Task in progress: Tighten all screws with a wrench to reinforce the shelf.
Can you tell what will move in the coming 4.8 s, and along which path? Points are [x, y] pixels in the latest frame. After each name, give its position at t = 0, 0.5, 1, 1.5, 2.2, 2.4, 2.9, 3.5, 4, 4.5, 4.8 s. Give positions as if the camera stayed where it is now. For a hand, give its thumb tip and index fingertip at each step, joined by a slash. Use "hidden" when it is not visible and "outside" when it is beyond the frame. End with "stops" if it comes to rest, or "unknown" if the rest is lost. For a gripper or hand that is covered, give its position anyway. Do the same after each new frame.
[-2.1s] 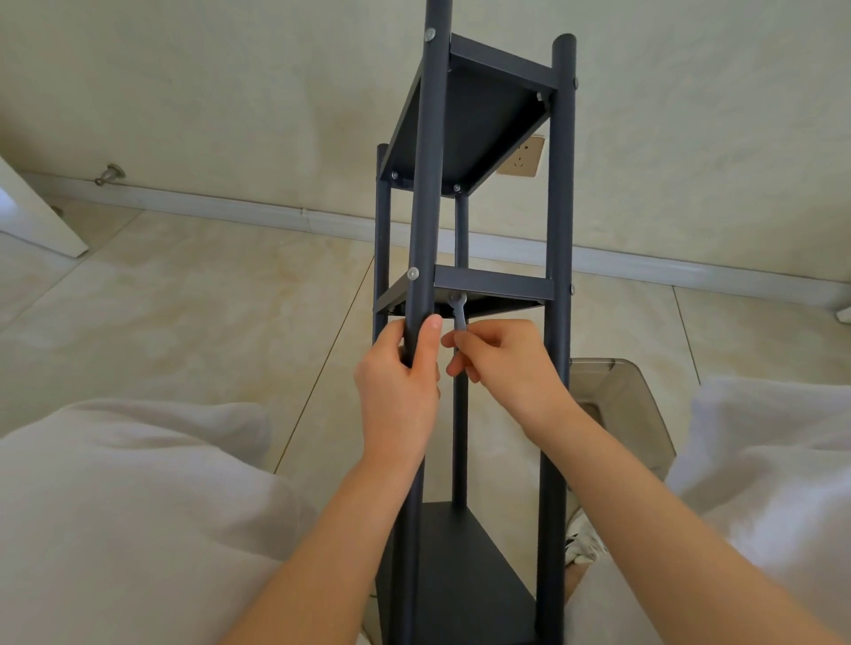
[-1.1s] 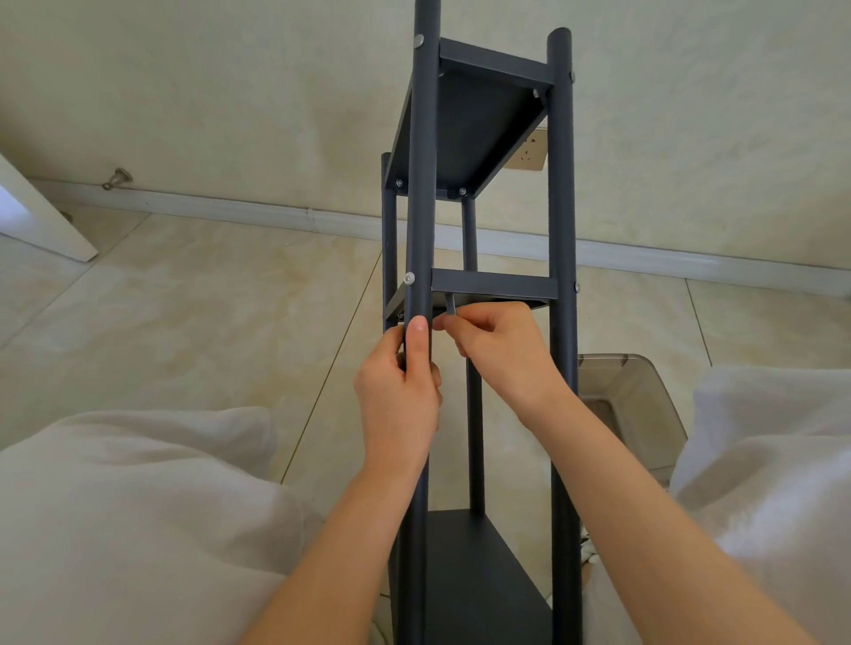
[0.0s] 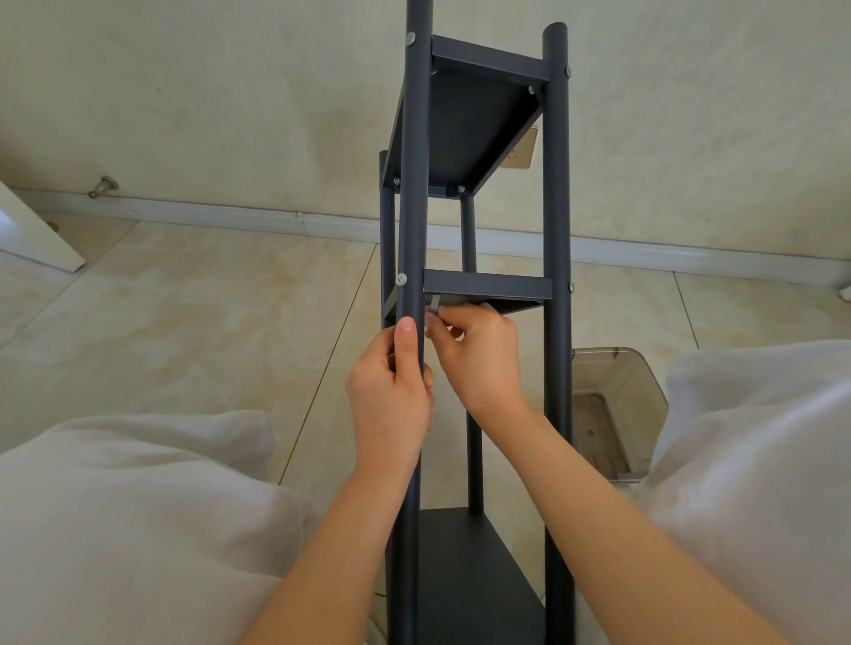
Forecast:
left hand: [405, 318]/[429, 355] [398, 318]/[425, 357] [395, 319]/[421, 366] [400, 320]/[426, 366] [403, 323]/[432, 362] [403, 324]/[428, 367] [403, 323]/[425, 369] [404, 324]/[431, 362] [400, 326]/[426, 371] stops
right hand: [429, 311]/[428, 329] [447, 314]/[426, 325] [442, 322]/[426, 344] [451, 329]/[434, 347] [427, 319]/[437, 357] [424, 317]/[436, 350] [434, 319]/[427, 349] [435, 321]/[440, 345] [422, 322]/[417, 342] [426, 320]/[424, 351] [442, 329]/[442, 351]

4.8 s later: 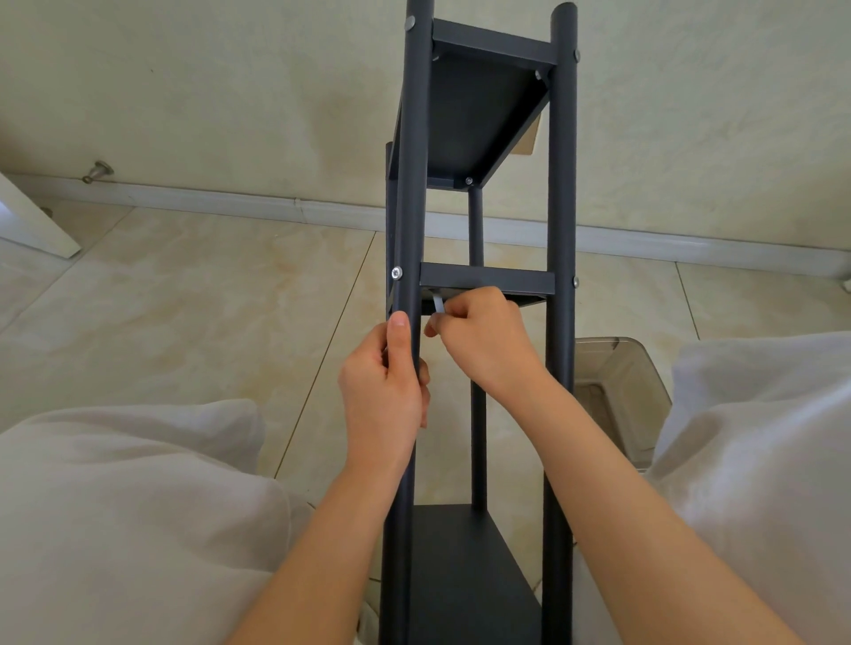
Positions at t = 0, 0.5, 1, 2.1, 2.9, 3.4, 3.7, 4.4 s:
black three-tier metal shelf: [468, 285] [466, 283] [466, 290] [471, 290] [466, 267] [484, 269] [490, 260] [491, 253]
small silver wrench: [439, 307] [438, 303] [427, 303] [566, 222] [535, 135] [503, 133] [497, 125] [462, 137]
left hand: [399, 313]/[424, 359] [397, 313]/[422, 360] [395, 315]/[419, 365] [438, 325]/[431, 340] [396, 308]/[390, 338] [384, 294]/[387, 314] [442, 304]/[408, 266] [493, 347]/[460, 319]
right hand: [440, 316]/[441, 338] [432, 309]/[442, 338] [421, 309]/[417, 325] [575, 239]/[577, 253] [526, 163]/[511, 178] [493, 165]/[474, 173] [489, 158]/[468, 160] [462, 161]/[444, 166]

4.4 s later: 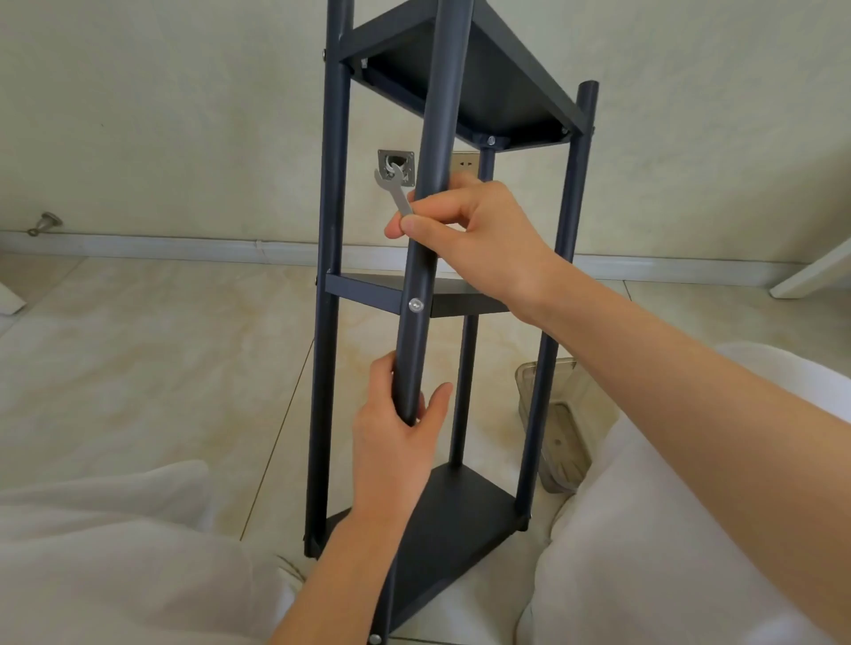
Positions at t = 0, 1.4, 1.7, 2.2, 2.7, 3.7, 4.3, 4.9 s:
black three-tier metal shelf: [436, 297] [422, 309] [420, 315] [412, 316] stops
small silver wrench: [398, 195] [435, 348] [403, 356] [390, 354] [382, 339] [371, 334] stops
left hand: [448, 383]/[414, 359] [391, 373]/[391, 367] [376, 372]/[383, 372] [362, 372]/[373, 382] [356, 369]/[364, 373] [353, 367]/[365, 370] [353, 365]/[369, 375] [352, 369]/[367, 368]
right hand: [400, 216]/[384, 222] [433, 359]/[415, 366] [403, 369]/[386, 383] [395, 368]/[376, 385] [387, 348]/[369, 365] [363, 339]/[362, 349] [379, 346]/[372, 368] [373, 343]/[374, 366]

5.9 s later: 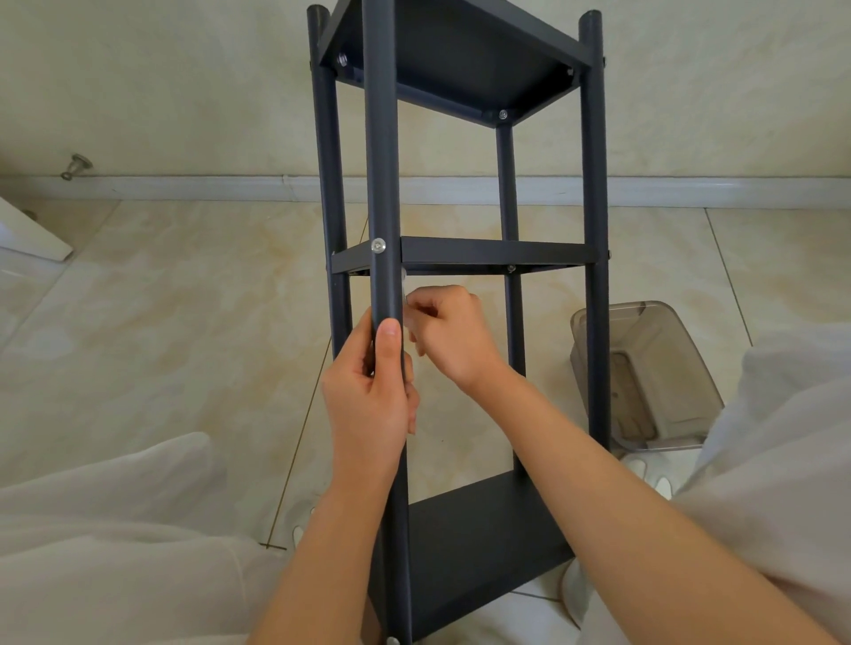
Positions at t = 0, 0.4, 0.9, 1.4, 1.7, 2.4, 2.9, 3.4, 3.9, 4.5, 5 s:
black three-tier metal shelf: [457, 255] [459, 255] [458, 256] [460, 255] [465, 252] [472, 251] [478, 250] [477, 250] [454, 220] [437, 235] [479, 232]
small silver wrench: [406, 295] [420, 283] [416, 278] [408, 275] [406, 272] [548, 278] [613, 191] [593, 165] [595, 40] [537, 25] [470, 30]
left hand: [389, 318]/[408, 335] [388, 318]/[408, 333] [387, 321]/[404, 324] [390, 316]/[409, 323] [390, 314]/[411, 328] [408, 316]/[418, 320] [410, 322]/[414, 318] [397, 323]/[392, 339] [325, 316]/[329, 332] [316, 303]/[321, 301] [438, 275]/[435, 248]
right hand: [402, 305]/[411, 334] [417, 299]/[417, 327] [410, 288]/[411, 314] [403, 284]/[402, 300] [397, 282]/[397, 291] [549, 297]/[535, 305] [607, 211]/[596, 210] [573, 196]/[593, 195] [576, 82]/[552, 99] [507, 74]/[476, 84] [439, 77]/[418, 79]

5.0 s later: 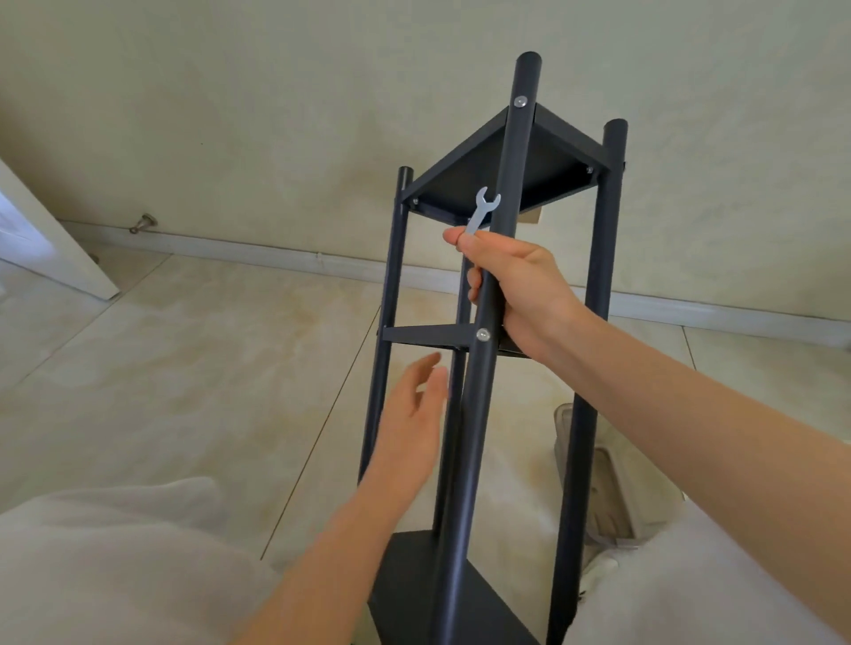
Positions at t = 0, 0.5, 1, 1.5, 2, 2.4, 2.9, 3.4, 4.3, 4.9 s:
black three-tier metal shelf: [473, 339] [496, 340] [478, 346] [458, 352] [466, 353] [461, 352] [460, 351] [462, 353] [455, 353] [468, 354]
small silver wrench: [479, 214] [454, 218] [419, 260] [429, 355] [447, 382] [446, 374] stops
left hand: [440, 364]/[441, 343] [499, 386]/[487, 388] [452, 390]/[449, 407] [421, 384]/[421, 405] [418, 381]/[432, 401] [414, 383]/[426, 403] [413, 384]/[425, 397] [416, 384]/[432, 400] [407, 385]/[423, 396] [419, 386]/[432, 399]
right hand: [456, 238]/[442, 236] [445, 247]/[429, 247] [419, 286]/[402, 286] [438, 368]/[431, 381] [450, 395]/[448, 417] [450, 381]/[434, 396] [437, 373]/[427, 389] [433, 374]/[443, 402] [443, 383]/[439, 400] [445, 375]/[443, 406]

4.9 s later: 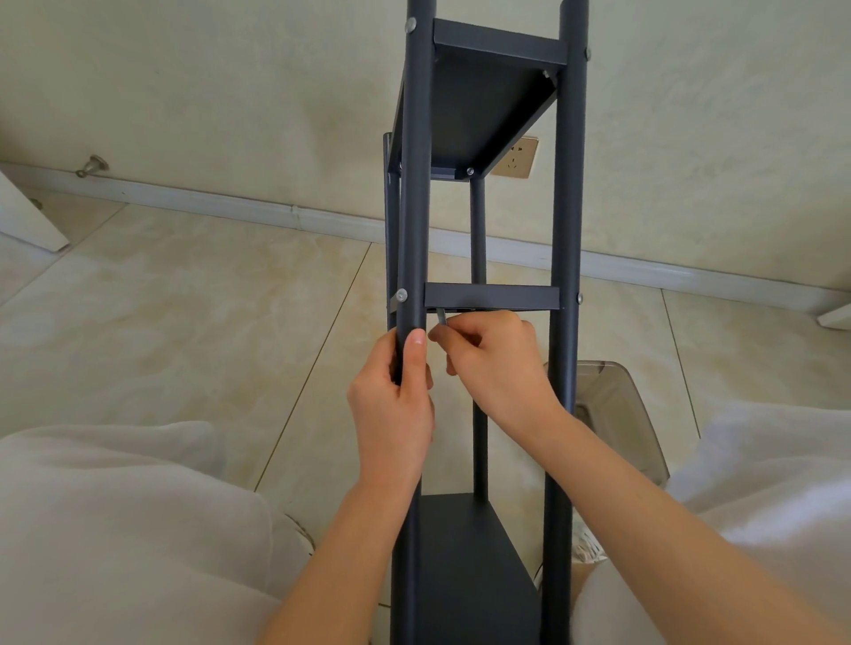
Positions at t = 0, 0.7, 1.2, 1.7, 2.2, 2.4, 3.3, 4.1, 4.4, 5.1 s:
left hand: [418, 330]/[429, 347] [421, 327]/[433, 351] [411, 329]/[423, 356] [417, 328]/[427, 354] [407, 322]/[421, 355] [399, 320]/[415, 352] [409, 324]/[425, 349] [414, 324]/[429, 358] [412, 324]/[428, 354] [406, 325]/[422, 361]
right hand: [442, 323]/[440, 355] [432, 319]/[426, 342] [443, 329]/[433, 352] [444, 326]/[429, 344] [434, 322]/[430, 349] [435, 320]/[430, 346] [434, 322]/[433, 348] [431, 322]/[433, 357] [447, 324]/[443, 351] [441, 323]/[435, 351]

